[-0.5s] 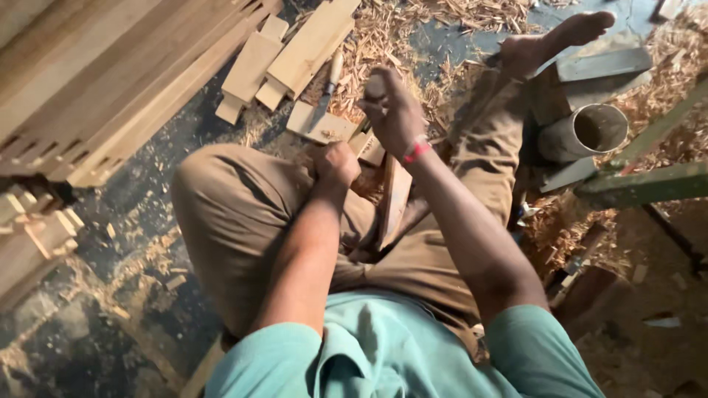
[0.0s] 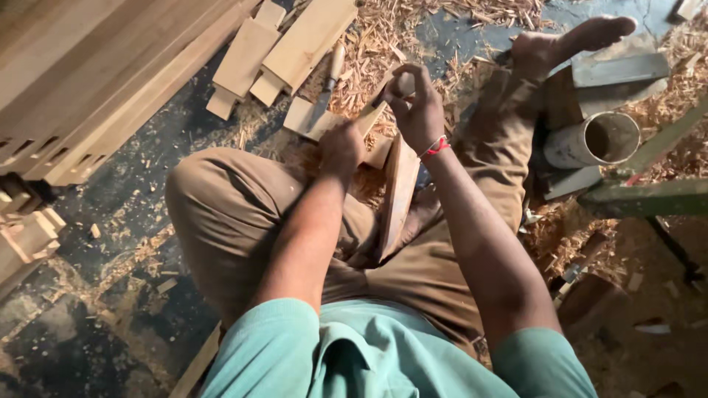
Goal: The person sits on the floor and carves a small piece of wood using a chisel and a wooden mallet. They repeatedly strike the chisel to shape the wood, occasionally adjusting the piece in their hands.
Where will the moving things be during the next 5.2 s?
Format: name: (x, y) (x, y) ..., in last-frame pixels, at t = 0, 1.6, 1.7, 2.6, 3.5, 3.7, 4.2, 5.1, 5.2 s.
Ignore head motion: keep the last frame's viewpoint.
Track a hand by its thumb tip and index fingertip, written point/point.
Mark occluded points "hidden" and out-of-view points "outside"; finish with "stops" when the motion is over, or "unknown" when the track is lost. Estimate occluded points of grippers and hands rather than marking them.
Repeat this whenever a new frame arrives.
wooden-handled chisel with round butt: (402, 87) hidden hidden (409, 87) (409, 87) (423, 95) (414, 100) (407, 98) (406, 98)
wooden block mallet: (398, 193) (398, 193) (398, 193) (540, 64) (495, 25) (527, 26) (449, 37) (417, 70) (435, 56)
small narrow wooden workpiece: (371, 114) (348, 128) stops
left hand: (368, 135)/(353, 117) (426, 106)/(422, 92) (421, 106)/(415, 94) (427, 104)/(420, 94) (428, 103)/(418, 99) (432, 108)/(431, 93) (430, 115)/(422, 103) (417, 106)/(420, 83) (419, 112)/(413, 103)
right hand: (384, 92)/(397, 70) (351, 70)/(357, 53) (356, 61)/(358, 48) (472, 156)/(518, 105) (464, 130)/(550, 60) (482, 143)/(601, 77) (439, 128)/(494, 59) (429, 154)/(461, 91) (434, 148)/(477, 88)

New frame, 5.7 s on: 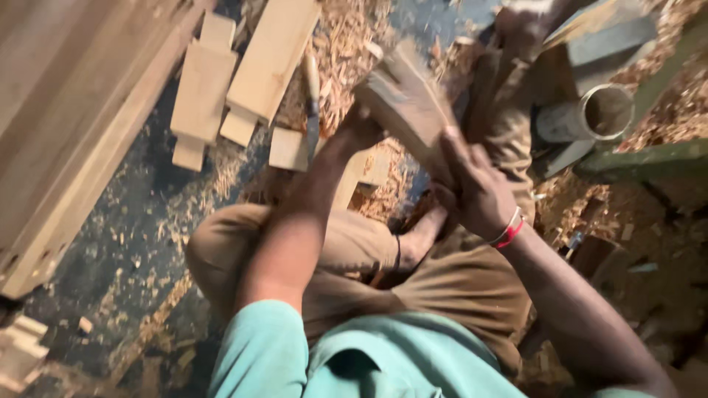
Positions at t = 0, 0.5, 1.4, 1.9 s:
wooden-handled chisel with round butt: (383, 91) (363, 73) (429, 155) (437, 160)
wooden block mallet: (412, 113) (437, 153) (430, 175) (430, 175)
left hand: (409, 111)/(399, 99) (409, 78)/(387, 80) (264, 305)/(246, 287) (280, 320)/(263, 286)
right hand: (443, 186)/(466, 133) (439, 199)/(454, 163) (395, 186)/(392, 180) (400, 188)/(394, 179)

